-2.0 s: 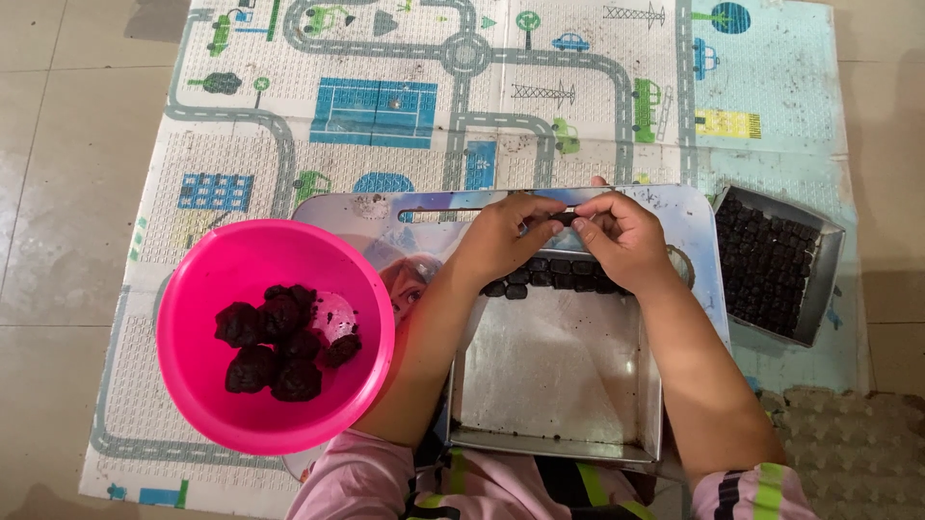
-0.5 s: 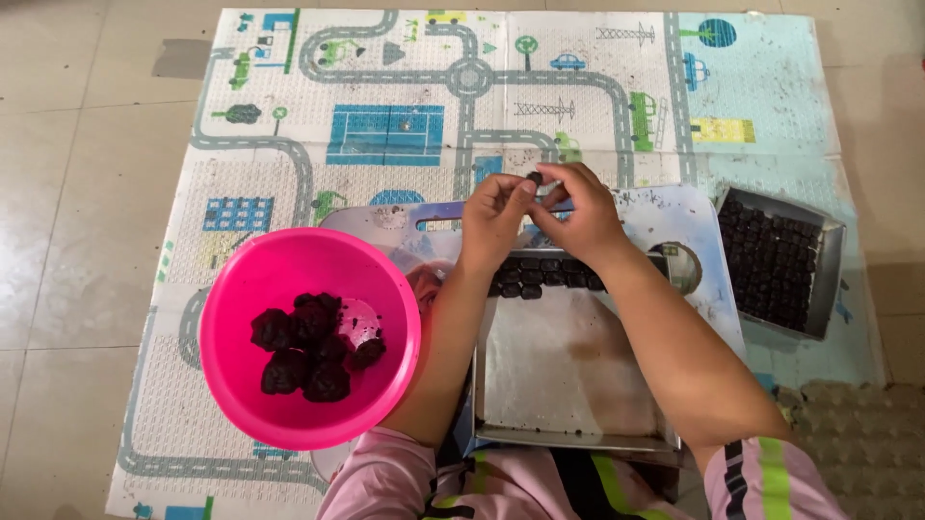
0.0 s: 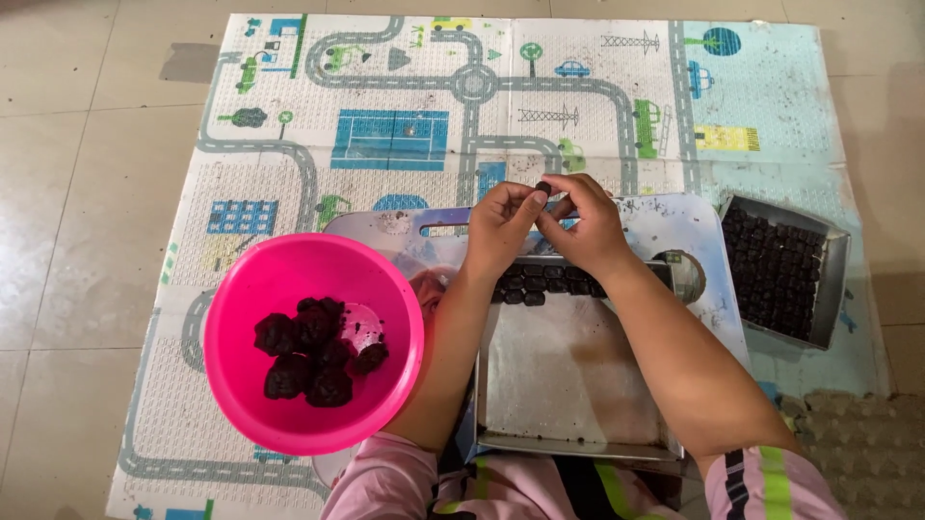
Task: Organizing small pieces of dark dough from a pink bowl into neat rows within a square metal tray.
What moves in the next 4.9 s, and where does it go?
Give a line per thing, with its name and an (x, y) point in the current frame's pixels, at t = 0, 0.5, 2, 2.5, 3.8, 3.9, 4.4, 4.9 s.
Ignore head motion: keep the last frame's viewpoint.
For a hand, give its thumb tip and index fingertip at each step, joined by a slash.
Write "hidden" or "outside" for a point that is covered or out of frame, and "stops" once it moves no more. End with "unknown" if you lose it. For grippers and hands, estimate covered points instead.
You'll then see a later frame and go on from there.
small dark dough piece: (542, 188) (542, 202) (571, 207) stops
left hand: (535, 192)/(539, 199) (529, 186)/(552, 206) (569, 204)/(577, 208) (572, 201)/(580, 199) (562, 203)/(567, 194) (560, 203)/(566, 195) (570, 209)/(566, 180) (568, 211)/(560, 174)
right hand: (533, 205)/(542, 178) (528, 212)/(540, 181) (559, 218)/(566, 186) (565, 210)/(567, 184) (564, 213)/(565, 192) stops

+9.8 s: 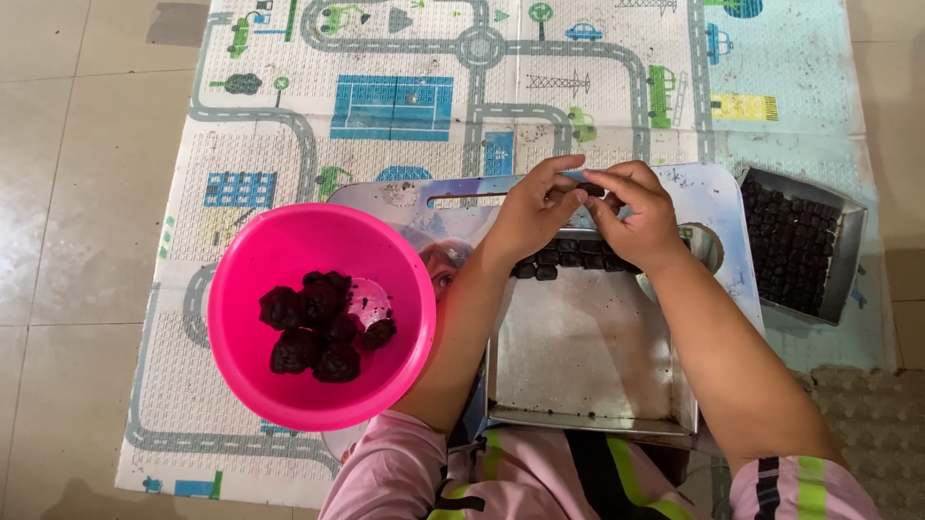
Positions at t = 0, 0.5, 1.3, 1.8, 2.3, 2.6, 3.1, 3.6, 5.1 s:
left hand: (581, 191)/(581, 159) (579, 199)/(585, 168) (579, 196)/(583, 175) (578, 195)/(584, 172) (573, 188)/(585, 166) (579, 193)/(584, 174) (576, 187)/(583, 188) (578, 187)/(582, 198) (576, 187)/(585, 197)

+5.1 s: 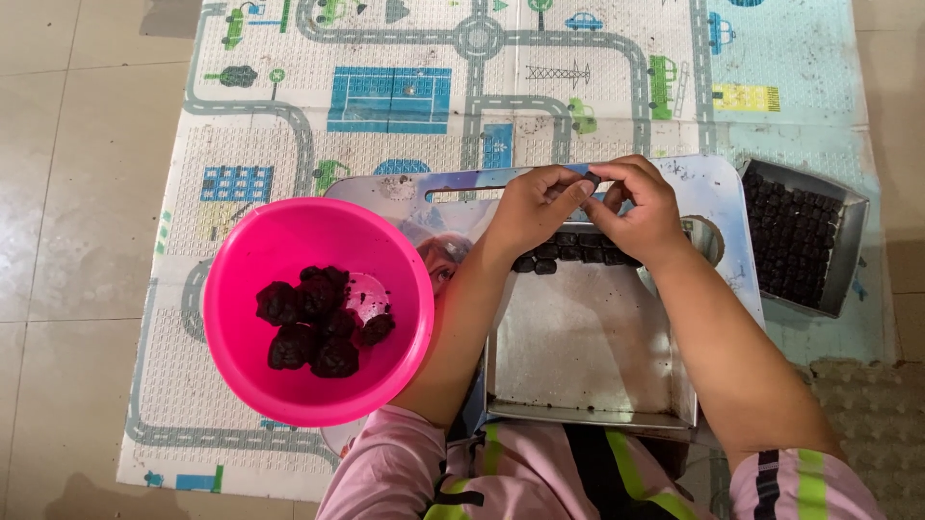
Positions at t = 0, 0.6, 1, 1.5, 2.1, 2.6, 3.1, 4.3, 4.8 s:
small dark dough piece: (591, 179) (590, 188) (582, 191) (579, 184) (574, 188) (584, 182) stops
left hand: (577, 181)/(586, 191) (588, 194)/(588, 198) (589, 192)/(588, 202) (578, 183)/(585, 195) (582, 186)/(585, 192) (583, 180)/(587, 187) (582, 182)/(585, 175) (575, 187)/(583, 165) (576, 189)/(582, 167)
right hand: (582, 194)/(593, 166) (580, 192)/(591, 177) (589, 191)/(584, 178) (576, 200)/(582, 174) (579, 195)/(581, 178) (582, 191)/(582, 171) (597, 186)/(597, 161) stops

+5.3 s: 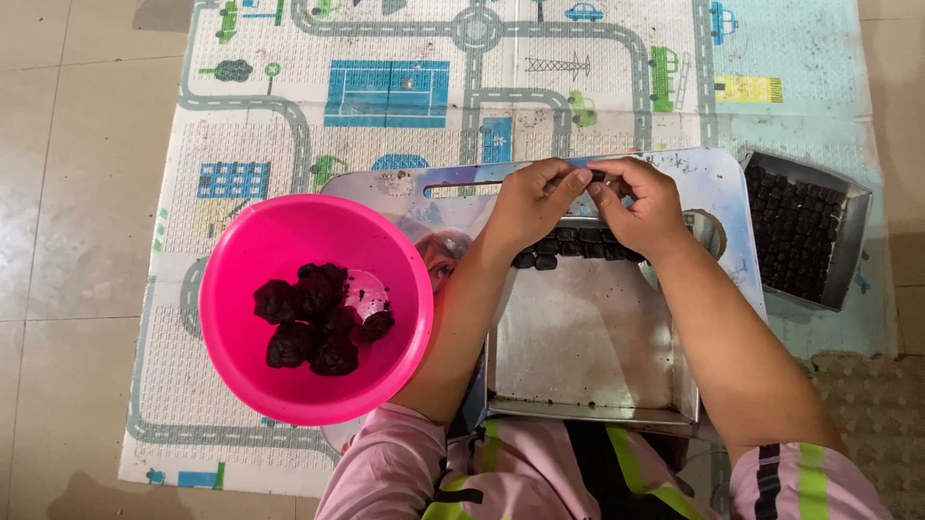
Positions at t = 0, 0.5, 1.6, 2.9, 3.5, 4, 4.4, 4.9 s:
small dark dough piece: (596, 176) (592, 179) (561, 265) stops
right hand: (595, 181)/(591, 163) (586, 184)/(589, 161) (560, 273)/(562, 259) (372, 321)/(382, 322) (367, 311)/(376, 323) (359, 312)/(376, 330) (362, 315)/(377, 328) (360, 333)/(369, 341)

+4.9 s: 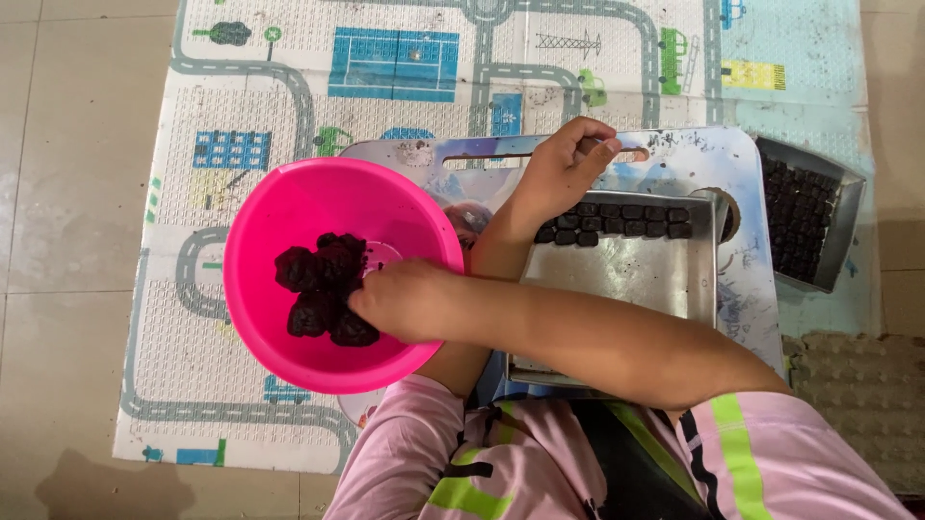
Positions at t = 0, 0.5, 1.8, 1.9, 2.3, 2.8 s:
small dark dough lump: hidden (556, 293) (622, 232) (675, 203) (605, 211) (644, 167)
left hand: (609, 139)/(612, 137) (608, 145)/(612, 141) (614, 165)/(610, 153) (615, 165)/(613, 152) (613, 170)/(610, 156) (596, 155)/(615, 148)
right hand: (381, 304)/(390, 312) (545, 322)/(522, 285) (592, 246)/(604, 252) (624, 203)/(628, 211) (570, 213)/(572, 214) (631, 169)/(615, 151)

